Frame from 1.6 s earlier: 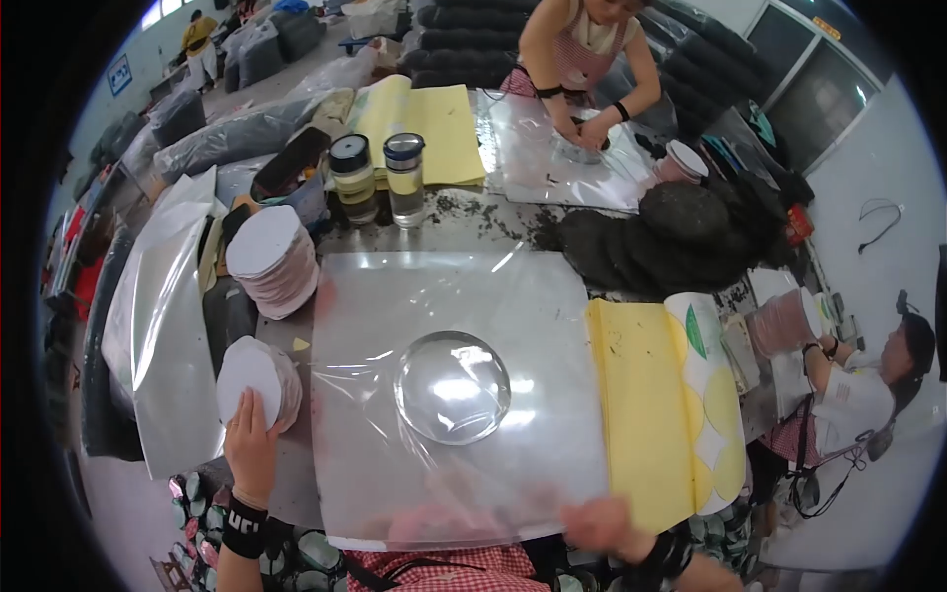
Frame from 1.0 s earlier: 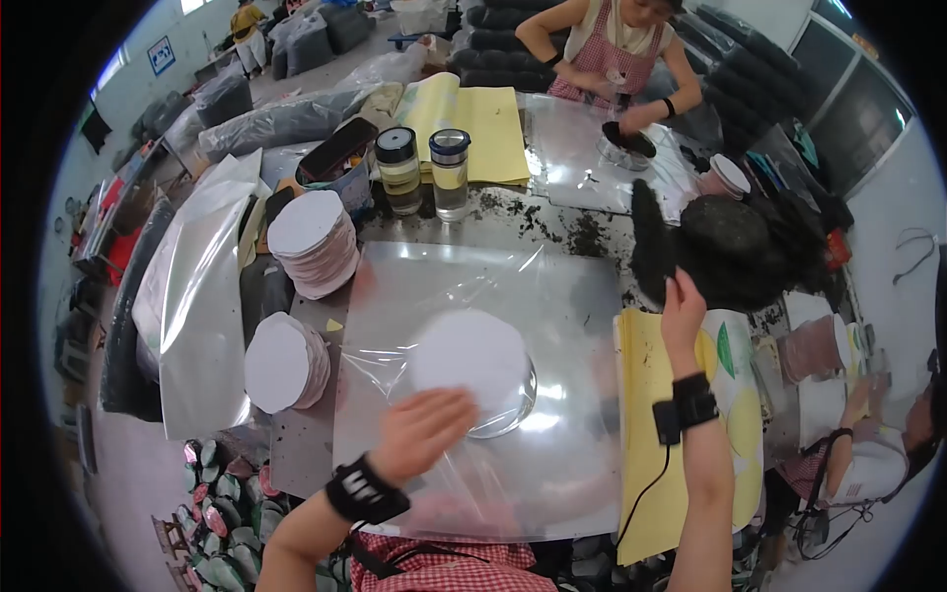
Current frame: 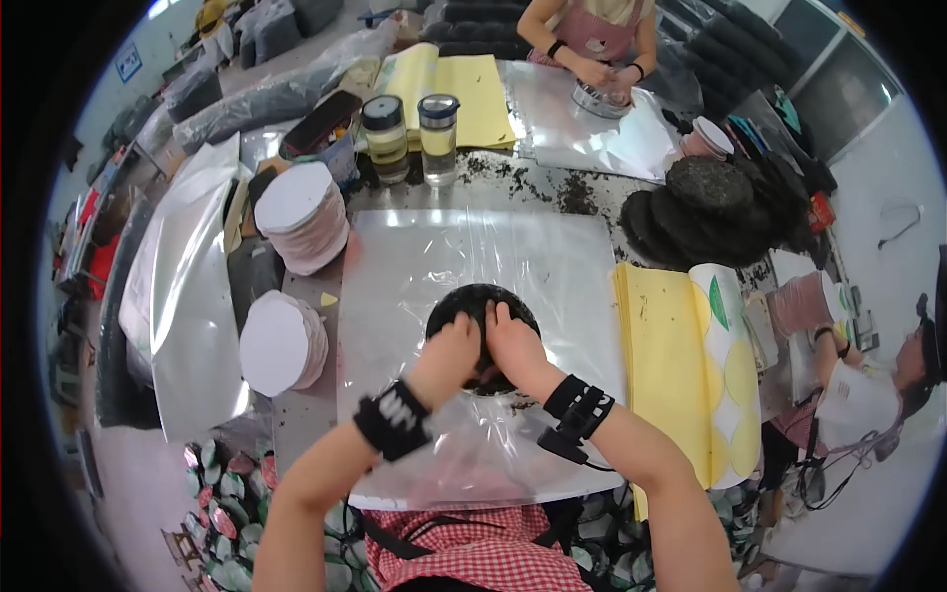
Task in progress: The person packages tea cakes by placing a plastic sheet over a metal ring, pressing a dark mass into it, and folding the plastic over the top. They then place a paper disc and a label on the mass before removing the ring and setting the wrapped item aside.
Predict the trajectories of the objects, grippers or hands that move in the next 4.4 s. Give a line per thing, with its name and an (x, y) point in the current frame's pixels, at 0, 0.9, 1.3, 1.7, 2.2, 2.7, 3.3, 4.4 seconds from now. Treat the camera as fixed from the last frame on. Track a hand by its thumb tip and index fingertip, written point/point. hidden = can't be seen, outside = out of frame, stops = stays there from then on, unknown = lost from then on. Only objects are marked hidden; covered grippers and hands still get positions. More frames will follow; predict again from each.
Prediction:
metal ring: (482, 342) (482, 342) (482, 342) (482, 342) (482, 342) (482, 342) (482, 342) (493, 364)
clear plastic sheet: (482, 352) (487, 333) (484, 327) (501, 325) (508, 349) (506, 356) (509, 356) (494, 364)
dark round tea cake: (482, 337) (483, 344) (487, 347) (499, 349) (501, 361) (501, 359) (504, 357) (494, 364)
round green and white label: (718, 297) (718, 297) (718, 297) (718, 297) (718, 297) (718, 297) (736, 290) (495, 361)
left hand: (476, 369)/(475, 331) (489, 360)/(473, 345) (428, 350)/(415, 329) (506, 360)/(471, 302) (501, 370)/(495, 337) (517, 385)/(508, 335) (524, 385)/(509, 331) (437, 374)/(433, 343)
right hand: (492, 341)/(494, 299) (512, 419)/(540, 379) (472, 350)/(477, 321) (536, 271)/(514, 265) (506, 369)/(500, 355) (573, 354)/(573, 350) (757, 296)/(753, 298) (461, 394)/(454, 342)

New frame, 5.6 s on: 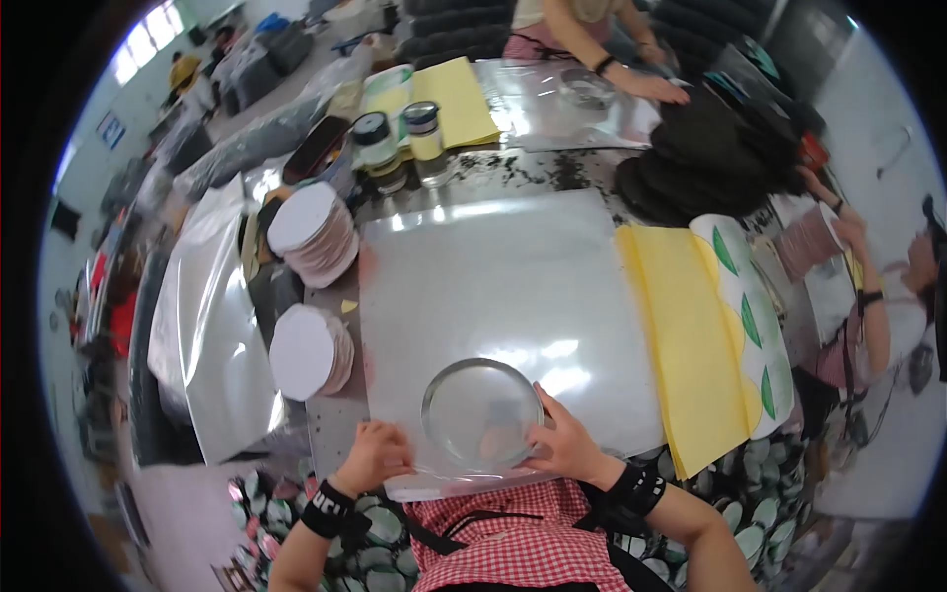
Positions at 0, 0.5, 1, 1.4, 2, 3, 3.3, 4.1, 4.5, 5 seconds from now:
metal ring: (482, 416) (497, 311) stops
clear plastic sheet: (503, 348) (495, 336) (502, 328) (502, 328) (502, 328) (494, 333) (493, 332) (496, 338) (499, 333) (502, 316)
dark round tea cake: hidden hidden (688, 126) (689, 133) (635, 178) (480, 310) (483, 312) (490, 311) (497, 313) (498, 307)
left hand: (411, 475)/(403, 467) (408, 476)/(407, 469) (325, 381)/(308, 356) (319, 383)/(311, 362) (338, 365)/(334, 349) (477, 353)/(473, 288) (481, 355)/(482, 302) (474, 518)/(478, 504) (505, 392)/(481, 323) (505, 345)/(484, 329)
right hand: (524, 465)/(527, 436) (515, 391)/(520, 357) (648, 330)/(643, 314) (698, 157)/(699, 139) (655, 193)/(671, 199) (501, 313)/(494, 283) (500, 329)/(497, 288) (496, 342)/(488, 317) (517, 330)/(511, 292) (577, 351)/(595, 314)

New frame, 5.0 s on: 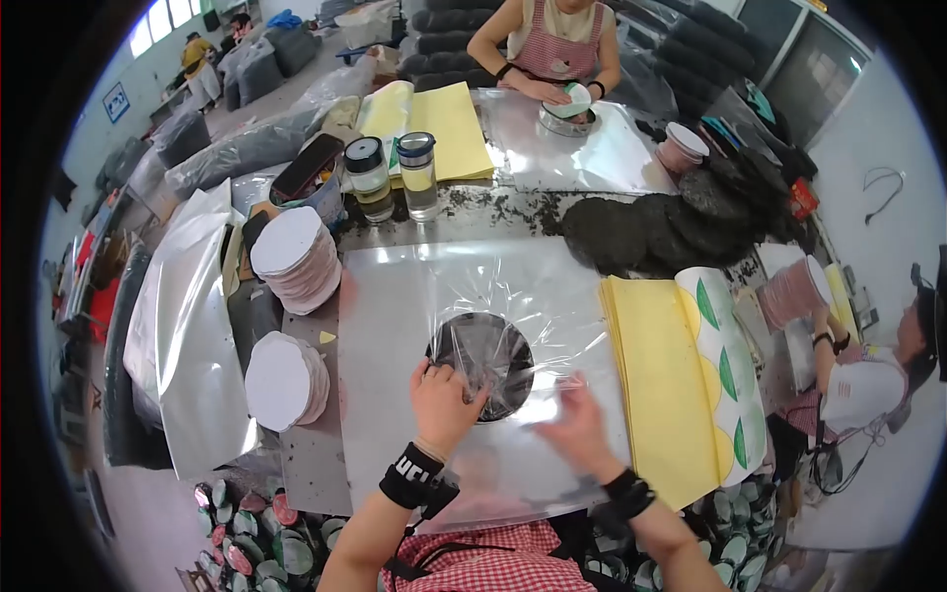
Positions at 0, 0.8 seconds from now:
clear plastic sheet: (481, 363) (497, 342)
left hand: (483, 393)/(462, 377) (507, 391)/(485, 345)
right hand: (554, 404)/(574, 367) (548, 293)/(532, 291)

